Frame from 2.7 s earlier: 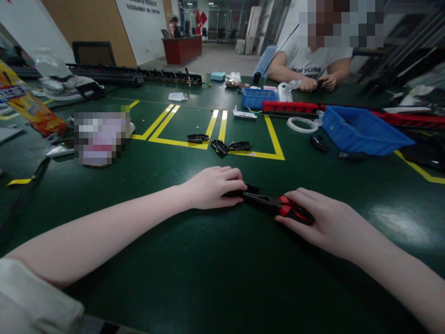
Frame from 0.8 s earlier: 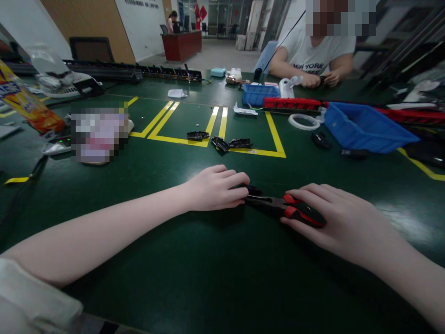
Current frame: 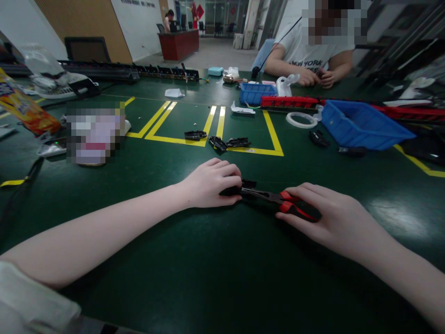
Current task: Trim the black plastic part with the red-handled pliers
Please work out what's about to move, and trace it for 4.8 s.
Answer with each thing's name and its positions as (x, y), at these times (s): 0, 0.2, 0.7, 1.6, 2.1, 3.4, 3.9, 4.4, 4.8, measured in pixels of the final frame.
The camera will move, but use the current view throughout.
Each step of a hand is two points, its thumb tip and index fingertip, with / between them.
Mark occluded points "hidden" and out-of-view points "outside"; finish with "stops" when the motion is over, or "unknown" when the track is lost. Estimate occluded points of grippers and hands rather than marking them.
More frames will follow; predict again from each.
red-handled pliers: (280, 200) (279, 200) (281, 197) (282, 195) (286, 194) (288, 200) (292, 194) (287, 194) (284, 197)
black plastic part: (238, 187) (238, 187) (240, 187) (245, 187) (244, 189) (242, 198) (239, 196) (238, 193) (237, 191)
left hand: (238, 196)/(238, 187) (239, 194)/(240, 186) (236, 193)/(242, 189) (235, 193)/(246, 189) (235, 191)/(243, 189) (228, 202)/(245, 199) (233, 200)/(243, 196) (242, 186)/(242, 191) (240, 189)/(246, 192)
right hand: (282, 212)/(282, 198) (279, 212)/(280, 198) (282, 207)/(282, 193) (283, 206)/(287, 190) (287, 204)/(291, 187) (301, 204)/(287, 186) (300, 201)/(293, 181) (297, 203)/(285, 180) (286, 206)/(285, 184)

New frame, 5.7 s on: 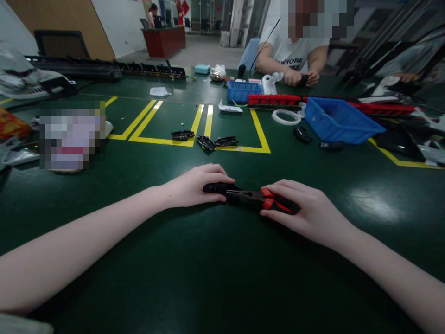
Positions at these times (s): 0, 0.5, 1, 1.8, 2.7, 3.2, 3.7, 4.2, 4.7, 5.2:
red-handled pliers: (264, 198) (263, 198) (265, 196) (262, 197) (270, 198) (273, 199) stops
black plastic part: (221, 190) (222, 192) (223, 190) (223, 191) (225, 193) (228, 194) (230, 190) stops
left hand: (222, 197)/(235, 183) (220, 197)/(238, 182) (220, 197)/(237, 180) (223, 202)/(235, 184) (222, 201)/(236, 185) (223, 201)/(239, 187) (232, 197)/(237, 194) (236, 196)/(238, 194) (237, 195)/(238, 193) (228, 196)/(240, 188)
right hand: (265, 211)/(261, 192) (264, 210)/(261, 192) (266, 208)/(263, 193) (263, 209)/(261, 193) (270, 208)/(267, 196) (272, 208)/(267, 196) (272, 210)/(267, 198) (272, 210)/(267, 197) (272, 209)/(268, 196) (274, 207)/(269, 193)

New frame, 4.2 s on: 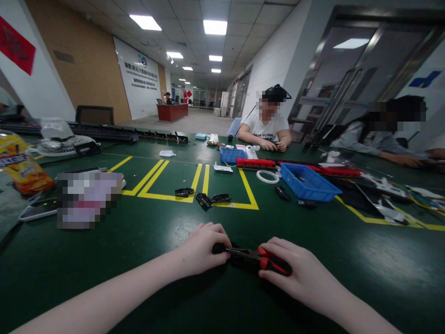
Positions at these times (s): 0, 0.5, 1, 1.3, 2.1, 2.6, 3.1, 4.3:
red-handled pliers: (259, 258) (259, 257) (260, 257) (260, 255) (262, 240) (262, 228) stops
black plastic part: (226, 249) (227, 247) (225, 247) (226, 244) (221, 238) (220, 244) (221, 231) (221, 235)
left hand: (229, 255)/(230, 253) (230, 254)/(231, 251) (222, 255)/(232, 246) (219, 254)/(231, 247) (219, 248)/(228, 243) (223, 252)/(228, 249) (221, 239)/(224, 234) (220, 243)/(229, 228)
right hand: (261, 270)/(256, 256) (261, 270)/(257, 254) (262, 267)/(257, 251) (264, 267)/(259, 251) (264, 252)/(262, 234) (252, 254)/(236, 240) (251, 246)/(243, 237) (253, 250)/(251, 254)

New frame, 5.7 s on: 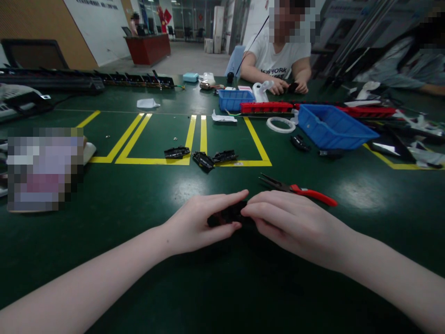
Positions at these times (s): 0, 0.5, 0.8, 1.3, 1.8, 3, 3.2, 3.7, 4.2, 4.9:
red-handled pliers: (293, 192) (293, 192) (293, 192) (293, 192) (293, 192) (293, 192) (293, 192) (293, 192) (294, 195) (279, 223)
black plastic part: (231, 213) (230, 212) (228, 212) (229, 213) (227, 212) (226, 207) stops
left hand: (238, 227)/(250, 193) (237, 223)/(248, 191) (238, 226)/(250, 192) (237, 226)/(249, 192) (236, 223)/(250, 191) (230, 214)/(239, 190) (228, 211)/(236, 192) (225, 209)/(234, 192) (223, 209)/(233, 204) (226, 212)/(234, 208)
right hand: (258, 214)/(243, 218) (257, 212)/(242, 215) (256, 214)/(241, 221) (256, 215)/(240, 218) (248, 214)/(240, 212) (238, 209)/(232, 210) (239, 212)/(230, 208) (269, 209)/(263, 185) (290, 206)/(291, 189) (284, 233)/(278, 208)

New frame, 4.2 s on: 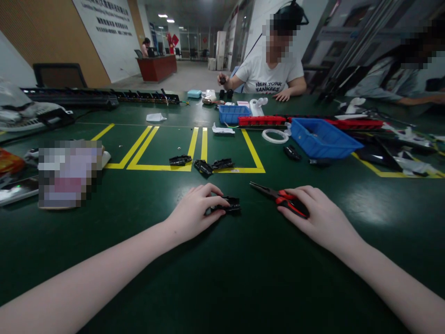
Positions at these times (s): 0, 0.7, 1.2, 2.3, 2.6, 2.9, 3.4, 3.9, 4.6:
red-handled pliers: (281, 197) (265, 218) (264, 218) (268, 219) (268, 218) (268, 218) (271, 216) stops
left hand: (220, 210)/(229, 205) (222, 212)/(229, 209) (222, 213)/(230, 208) (220, 212)/(233, 205) (219, 211)/(236, 203) (219, 212)/(238, 205) (220, 212)/(239, 203) stops
right hand: (280, 208)/(282, 194) (273, 231)/(267, 209) (272, 231)/(268, 211) (275, 229)/(268, 211) (275, 230)/(267, 211) (276, 230)/(269, 211) (277, 227)/(270, 208) (273, 223)/(270, 204) (275, 224)/(272, 207)

